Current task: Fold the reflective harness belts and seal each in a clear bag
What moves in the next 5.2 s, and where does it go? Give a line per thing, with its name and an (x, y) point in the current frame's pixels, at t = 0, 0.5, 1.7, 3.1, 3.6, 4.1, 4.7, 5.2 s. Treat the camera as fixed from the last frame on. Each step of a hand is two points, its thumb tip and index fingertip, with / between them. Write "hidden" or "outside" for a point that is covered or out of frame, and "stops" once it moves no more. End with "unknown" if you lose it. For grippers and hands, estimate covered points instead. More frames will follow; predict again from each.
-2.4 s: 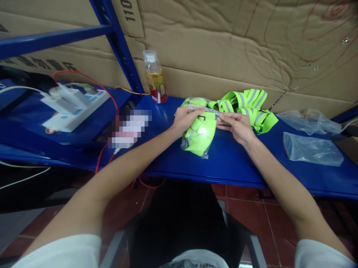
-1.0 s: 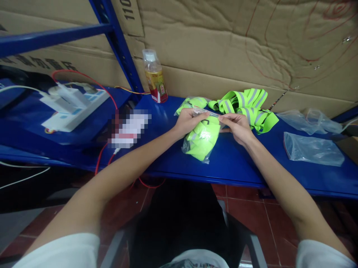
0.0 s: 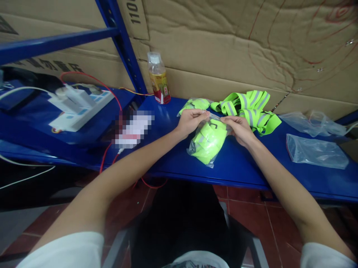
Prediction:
neon harness belt in clear bag: (208, 140) (209, 140) (209, 150) (218, 150) (219, 142) (220, 142) (217, 136) (213, 135)
left hand: (212, 113)/(209, 116) (213, 112)/(211, 117) (213, 125)/(212, 125) (214, 125)/(207, 130) (213, 121)/(205, 127) (211, 121)/(202, 128) (208, 115)/(201, 122) (211, 110)/(198, 120)
right hand: (219, 120)/(219, 121) (219, 120)/(219, 120) (213, 129)/(216, 125) (215, 125)/(214, 124) (216, 122)/(213, 123) (214, 124)/(213, 122) (218, 118)/(211, 123) (215, 133)/(208, 127)

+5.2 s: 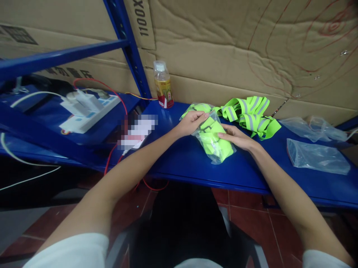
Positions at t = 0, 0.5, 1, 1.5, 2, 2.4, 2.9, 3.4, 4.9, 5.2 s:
neon harness belt in clear bag: (214, 138) (218, 101) (213, 113) (209, 117) (199, 111) (204, 112) (207, 111) (203, 110) stops
neon harness belt in clear bag: (197, 109) (197, 109) (197, 111) (193, 111) (184, 108) (187, 108) (186, 110) stops
neon reflective harness belt with black buckle: (238, 109) (238, 109) (238, 109) (238, 109) (238, 109) (238, 109) (238, 109) (238, 109) (231, 113) (228, 113)
left hand: (212, 114)/(200, 124) (208, 105)/(205, 112) (201, 107)/(196, 106) (199, 125)/(197, 113) (192, 123)/(191, 111) (191, 123)/(192, 106) (200, 125)/(202, 111) (201, 120)/(203, 113) (200, 121)/(209, 116) (200, 121)/(209, 118)
right hand: (216, 137)/(209, 131) (226, 117)/(223, 111) (218, 122)/(223, 137) (215, 132)/(212, 120) (205, 124)/(204, 113) (205, 124)/(203, 119) (207, 125)/(201, 117) (231, 120)/(235, 109) (226, 122)/(226, 115) (229, 121)/(230, 111)

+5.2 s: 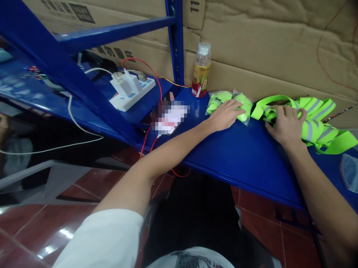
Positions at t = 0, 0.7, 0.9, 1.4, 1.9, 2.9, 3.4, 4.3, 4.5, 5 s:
neon reflective harness belt with black buckle: (275, 110) (266, 114) (260, 113) (256, 116) (256, 124) (252, 127) (261, 130) (259, 133) (260, 133) (263, 134)
left hand: (233, 116)/(244, 114) (249, 126)/(257, 107) (250, 115)/(248, 104) (254, 99)/(248, 101) (243, 119)/(245, 95) (259, 118)/(251, 117) (250, 126)/(257, 116) (247, 130)/(247, 125) (257, 139)/(261, 118) (262, 137)/(257, 124)
right hand: (266, 120)/(270, 109) (256, 122)/(256, 115) (263, 122)/(272, 104) (251, 124)/(265, 99) (266, 119)/(265, 109) (253, 128)/(258, 109) (273, 128)/(275, 114) (254, 142)/(260, 122) (262, 137)/(264, 124) (261, 139)/(263, 131)

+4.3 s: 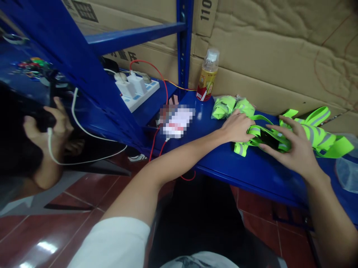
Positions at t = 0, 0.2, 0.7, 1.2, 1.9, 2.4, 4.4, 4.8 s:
neon reflective harness belt with black buckle: (266, 137) (268, 138) (269, 138) (274, 137) (267, 125) (260, 125) hidden (288, 188)
left hand: (252, 134)/(252, 129) (263, 143)/(265, 123) (268, 141)/(261, 128) (259, 144)/(262, 131) (252, 118)/(245, 115) (240, 121)/(236, 116) unknown
right hand: (261, 145)/(266, 127) (267, 141)/(269, 129) (266, 143)/(268, 135) (293, 143)/(287, 126) (290, 127)/(289, 121) (286, 132)/(283, 118) unknown

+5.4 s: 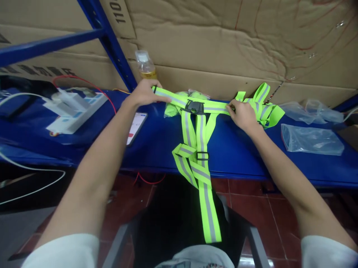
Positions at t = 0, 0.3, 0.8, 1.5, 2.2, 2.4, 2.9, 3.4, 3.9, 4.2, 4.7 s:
left hand: (175, 100)/(163, 94) (185, 88)/(172, 82) (200, 148)/(194, 137) (170, 170)/(163, 163) (169, 179)/(163, 168) (165, 190)/(167, 172) (144, 168)/(144, 161) (168, 184)/(160, 178) (202, 188)/(197, 158) (193, 184)/(199, 165) (168, 174)/(153, 189)
right hand: (229, 107)/(228, 108) (226, 102)/(226, 101) (206, 108)/(208, 96) (203, 117)/(201, 102) stops

